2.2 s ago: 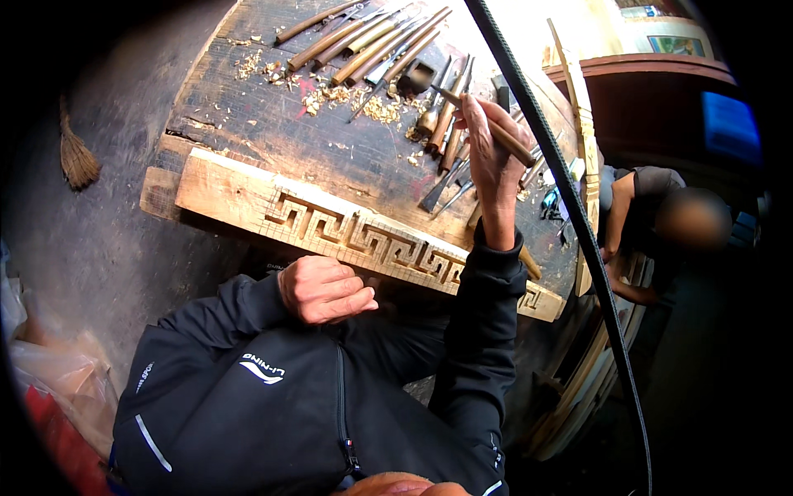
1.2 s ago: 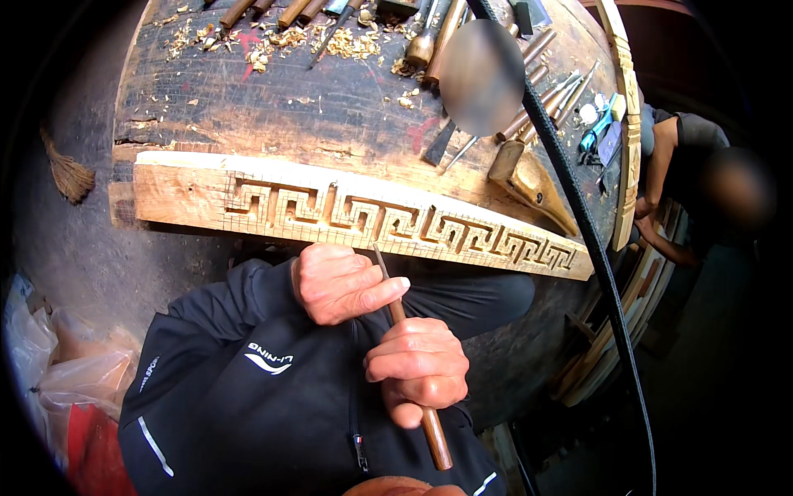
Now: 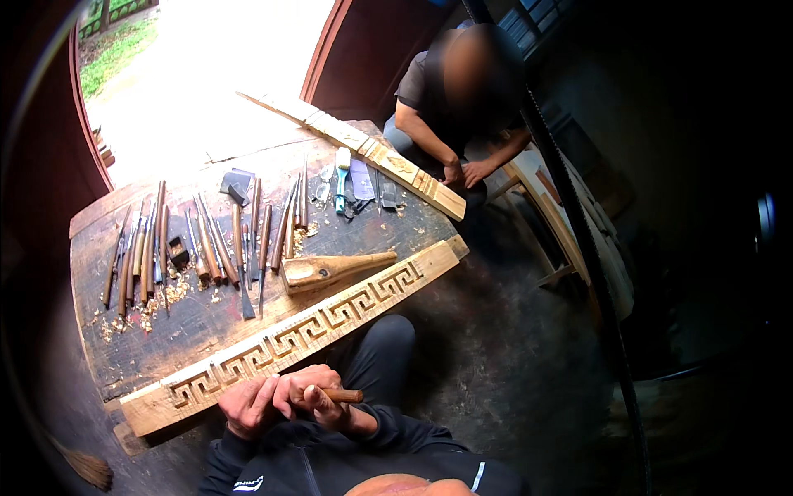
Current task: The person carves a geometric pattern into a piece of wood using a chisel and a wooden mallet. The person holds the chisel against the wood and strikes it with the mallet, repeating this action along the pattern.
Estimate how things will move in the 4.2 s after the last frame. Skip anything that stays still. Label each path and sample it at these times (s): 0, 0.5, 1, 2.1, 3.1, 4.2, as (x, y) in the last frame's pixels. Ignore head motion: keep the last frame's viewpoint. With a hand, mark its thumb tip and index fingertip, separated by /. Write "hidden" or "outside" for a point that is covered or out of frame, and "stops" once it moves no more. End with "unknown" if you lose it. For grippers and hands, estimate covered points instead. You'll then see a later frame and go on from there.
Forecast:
long chisel with brown wooden handle: (312, 394) (241, 357) (242, 357) (341, 352) (315, 349) (313, 348)
left hand: (286, 392)/(274, 379) (260, 380)/(253, 377) (258, 379)/(250, 373) (313, 397)/(288, 368) (318, 399)/(268, 360) (316, 399)/(268, 359)
right hand: (312, 392)/(309, 408) (389, 306)/(313, 287) (476, 274)/(395, 244) (403, 318)/(367, 359) (375, 306)/(346, 348) (359, 302)/(342, 345)

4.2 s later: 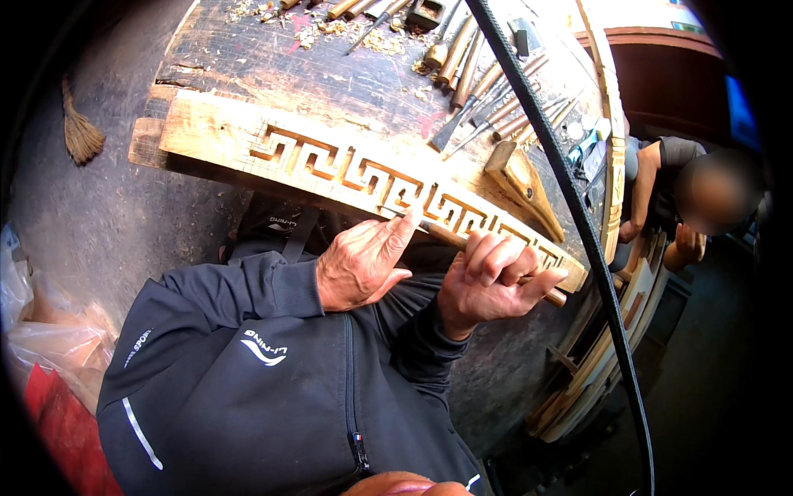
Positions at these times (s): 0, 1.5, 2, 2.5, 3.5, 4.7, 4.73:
long chisel with brown wooden handle: (473, 252) (272, 245) (274, 227) (272, 214) (356, 124) (460, 293) (458, 292)
left hand: (400, 278)/(416, 208) (355, 225)/(360, 203) (342, 216)/(343, 197) (331, 201)/(333, 184) (372, 178)/(389, 166) (387, 261)/(400, 221) (388, 266)/(403, 223)
right hand: (565, 280)/(505, 285) (188, 232)/(248, 245) (193, 214)/(245, 223) (196, 193)/(247, 207) (510, 190)/(536, 183) (542, 361)/(464, 326) (541, 360)/(462, 325)

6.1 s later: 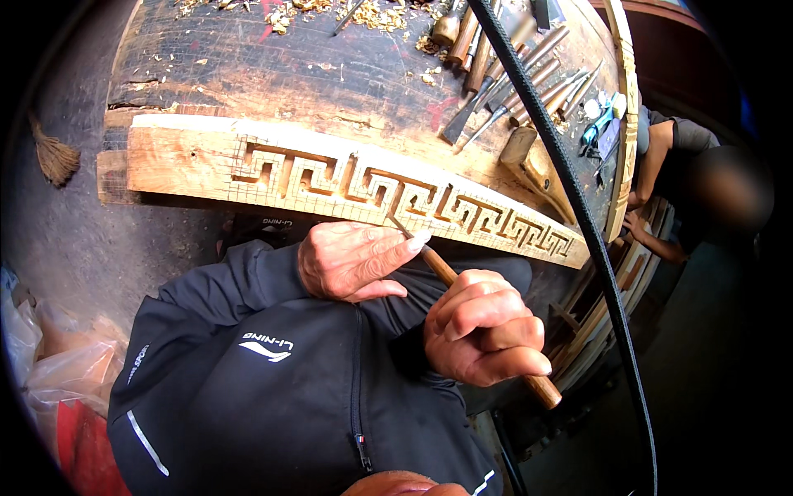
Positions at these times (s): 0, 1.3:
long chisel with brown wooden handle: (473, 308) (382, 256)
left hand: (401, 289)/(418, 237) (379, 248)/(385, 224)
right hand: (551, 384)/(483, 342) (425, 255)/(397, 262)

